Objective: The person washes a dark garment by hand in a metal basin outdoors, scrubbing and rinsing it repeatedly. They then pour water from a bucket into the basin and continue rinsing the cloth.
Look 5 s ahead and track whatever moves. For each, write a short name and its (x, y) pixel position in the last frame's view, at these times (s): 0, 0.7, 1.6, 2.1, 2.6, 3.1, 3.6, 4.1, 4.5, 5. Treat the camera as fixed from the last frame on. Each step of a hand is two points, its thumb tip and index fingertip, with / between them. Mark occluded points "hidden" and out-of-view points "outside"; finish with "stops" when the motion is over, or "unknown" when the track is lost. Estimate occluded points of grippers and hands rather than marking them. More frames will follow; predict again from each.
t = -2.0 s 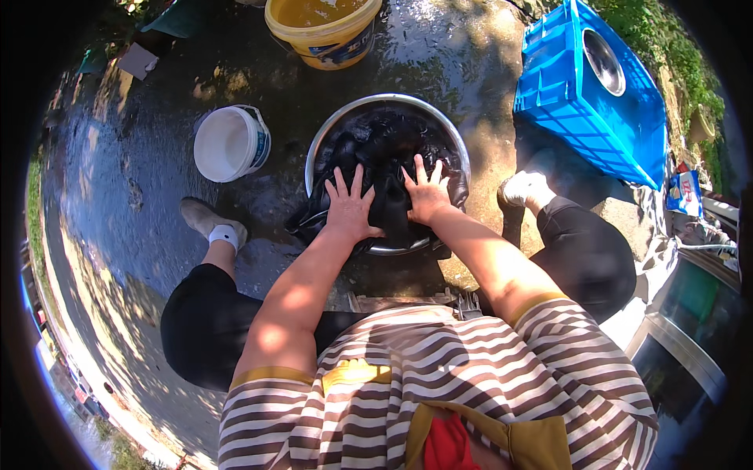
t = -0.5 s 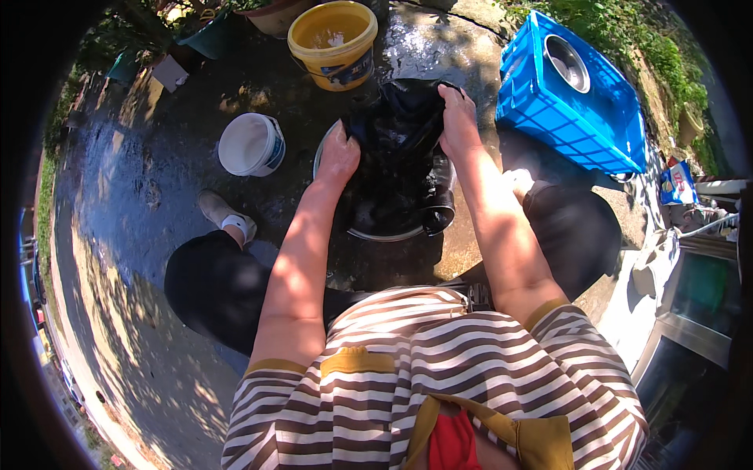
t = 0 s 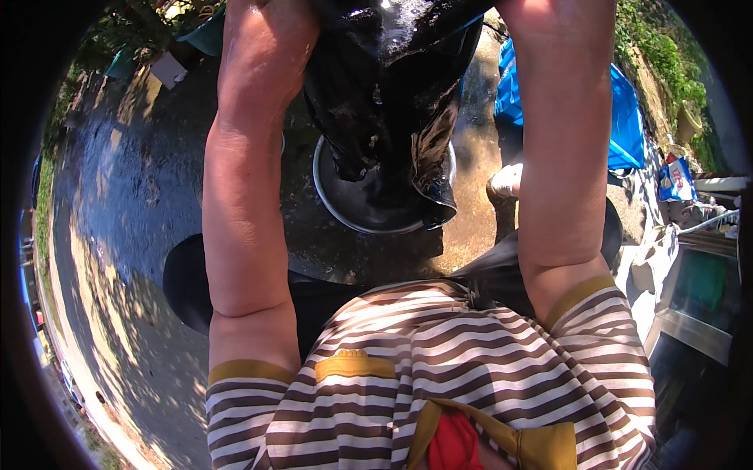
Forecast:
black wet garment: (388, 94) (382, 172) (375, 166) (382, 170) (385, 171) (387, 179) (373, 167) (361, 170) (357, 178) (358, 177)
left hand: outside (389, 216)/(378, 185) (384, 183)/(379, 175) (348, 171)/(348, 165) (410, 213)/(412, 199) (354, 141)/(377, 141) (335, 140)/(359, 128) (335, 119)/(374, 114) (356, 114)/(383, 101) (366, 117)/(377, 105)

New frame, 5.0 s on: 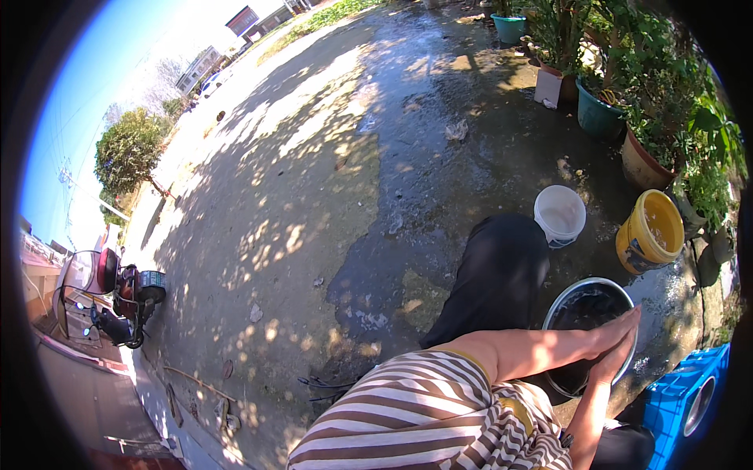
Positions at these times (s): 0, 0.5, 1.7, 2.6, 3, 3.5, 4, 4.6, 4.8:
black wet garment: (591, 329) (591, 329) (601, 342) (606, 338) (599, 344) (597, 347) (595, 345) (602, 348) (604, 352)
left hand: (639, 314)/(641, 311) (634, 324)/(633, 332) (650, 310)/(636, 312) (602, 310)/(614, 347) (617, 317)/(619, 337) (605, 350)/(597, 345) (607, 355)/(596, 354) (612, 329)/(610, 342) (615, 336)/(612, 350)
right hand: (634, 329)/(639, 314) (639, 334)/(630, 319) (625, 355)/(613, 345) (614, 357)/(610, 349) (615, 355)/(599, 353) (587, 364)/(588, 365) (581, 365)/(595, 364) (606, 372)/(573, 358) (610, 372)/(583, 348)

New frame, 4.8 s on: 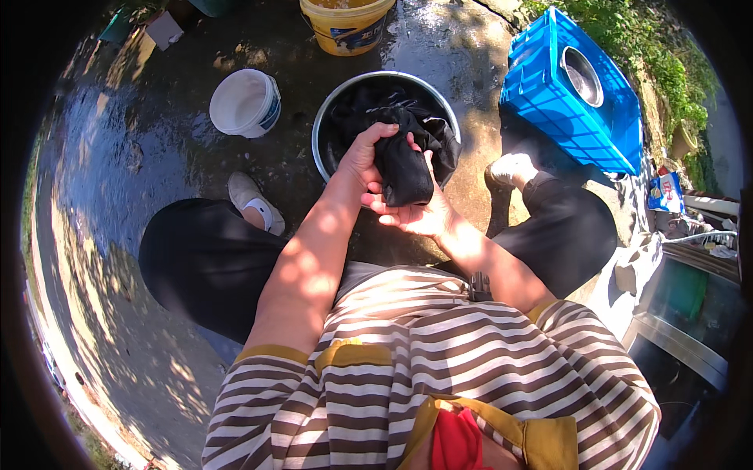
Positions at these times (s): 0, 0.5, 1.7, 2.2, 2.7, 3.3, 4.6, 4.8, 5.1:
black wet garment: (402, 147) (398, 136) (406, 143) (395, 140) (390, 147) (378, 128) (386, 129) (387, 130) (387, 141)
left hand: (392, 124)/(408, 135) (399, 128)/(404, 132) (395, 119)/(397, 120) (391, 111)/(402, 114) (380, 112)/(393, 116) (303, 96)/(331, 95) (392, 175)/(370, 145) (384, 176)/(367, 121) (383, 176)/(371, 135)
right hand: (434, 150)/(376, 173) (387, 174)/(387, 172) (438, 143)/(417, 167) (412, 118)/(418, 111) (377, 135)/(381, 121) (425, 197)/(424, 176) (418, 129)/(439, 103) (390, 160)/(414, 123) (387, 158)/(402, 141)

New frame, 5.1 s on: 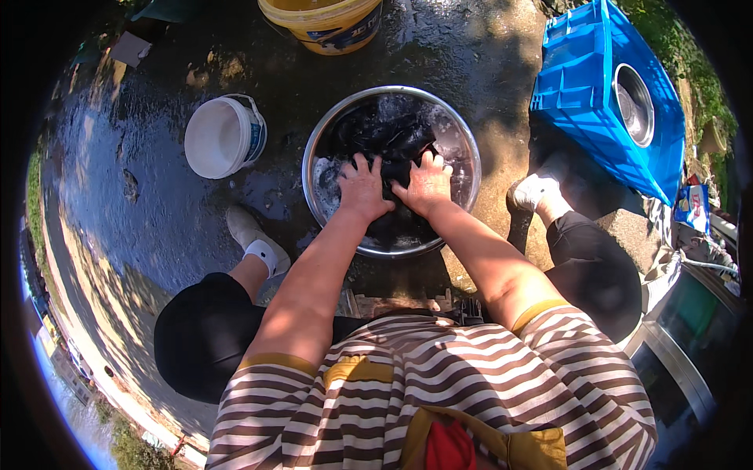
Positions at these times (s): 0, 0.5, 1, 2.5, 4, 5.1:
black wet garment: (394, 164) (396, 179) (416, 164) (399, 181) (400, 176) (405, 181)
left hand: (391, 208)/(375, 157) (392, 168)/(382, 144) (406, 169)/(404, 148) (395, 157)/(379, 144) (402, 241)/(395, 178) (399, 186)/(383, 149)
right hand: (394, 187)/(412, 162) (402, 137)/(419, 126) (432, 135)/(435, 133) (412, 149)/(416, 144) (398, 202)/(406, 162) (397, 147)/(408, 132)

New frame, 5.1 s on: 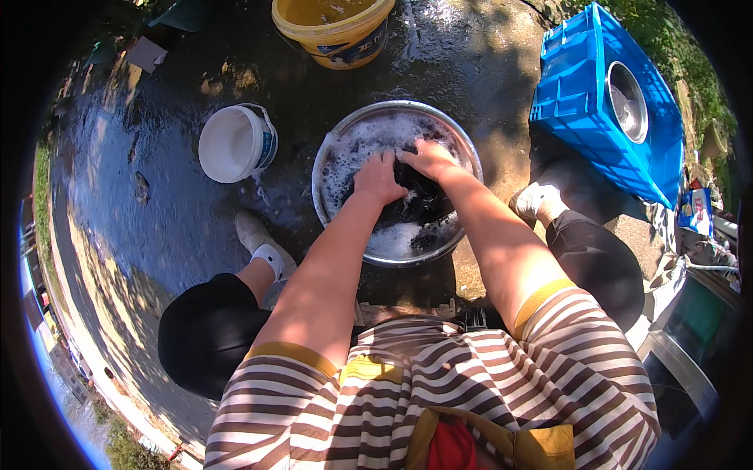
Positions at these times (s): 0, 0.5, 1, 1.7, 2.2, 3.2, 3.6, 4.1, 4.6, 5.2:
black wet garment: (412, 190) (400, 191) (409, 205) (428, 191) (421, 179) (423, 216) (385, 268) (462, 288) (428, 183) (435, 176)
left hand: (406, 194)/(392, 159) (357, 182)/(351, 165) (405, 228)/(411, 195) (355, 153)/(316, 130) (402, 247)/(392, 208) (405, 264)/(413, 250) (243, 406)/(197, 436) (286, 334)/(225, 287) (277, 246)/(268, 212) (432, 286)/(417, 243)
right hand: (405, 156)/(416, 143) (460, 160)/(459, 158) (424, 184)/(426, 150) (527, 174)/(524, 144) (444, 147)/(460, 117) (389, 239)/(408, 184) (526, 161)/(516, 140) unknown

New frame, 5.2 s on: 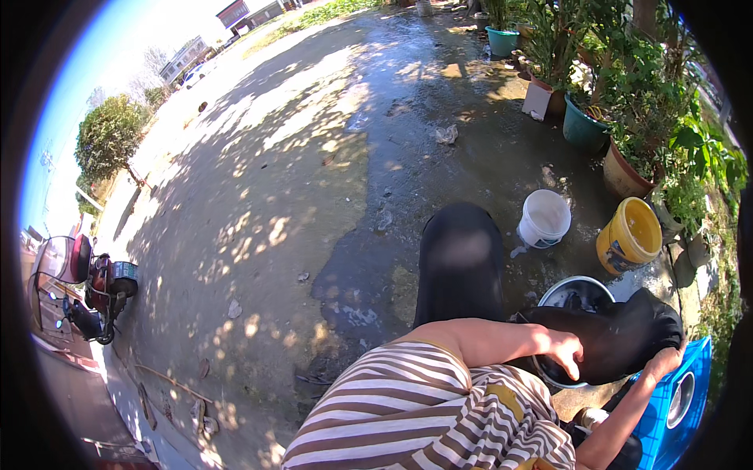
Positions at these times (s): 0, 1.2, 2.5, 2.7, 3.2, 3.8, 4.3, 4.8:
black wet garment: (612, 335) (605, 326) (580, 348) (580, 350) (637, 364) (682, 415) hidden hidden
left hand: (572, 375)/(578, 355) (625, 315)/(627, 326) (572, 388)/(572, 379) (572, 388)/(574, 377) (632, 340)/(646, 325) (605, 310)/(608, 306) (561, 306)/(564, 306) (541, 304)/(541, 303)
right hand: (673, 345)/(682, 330) (619, 392)/(628, 364) (596, 353)/(585, 359) (594, 355)/(588, 360) (663, 370)/(658, 367) unknown

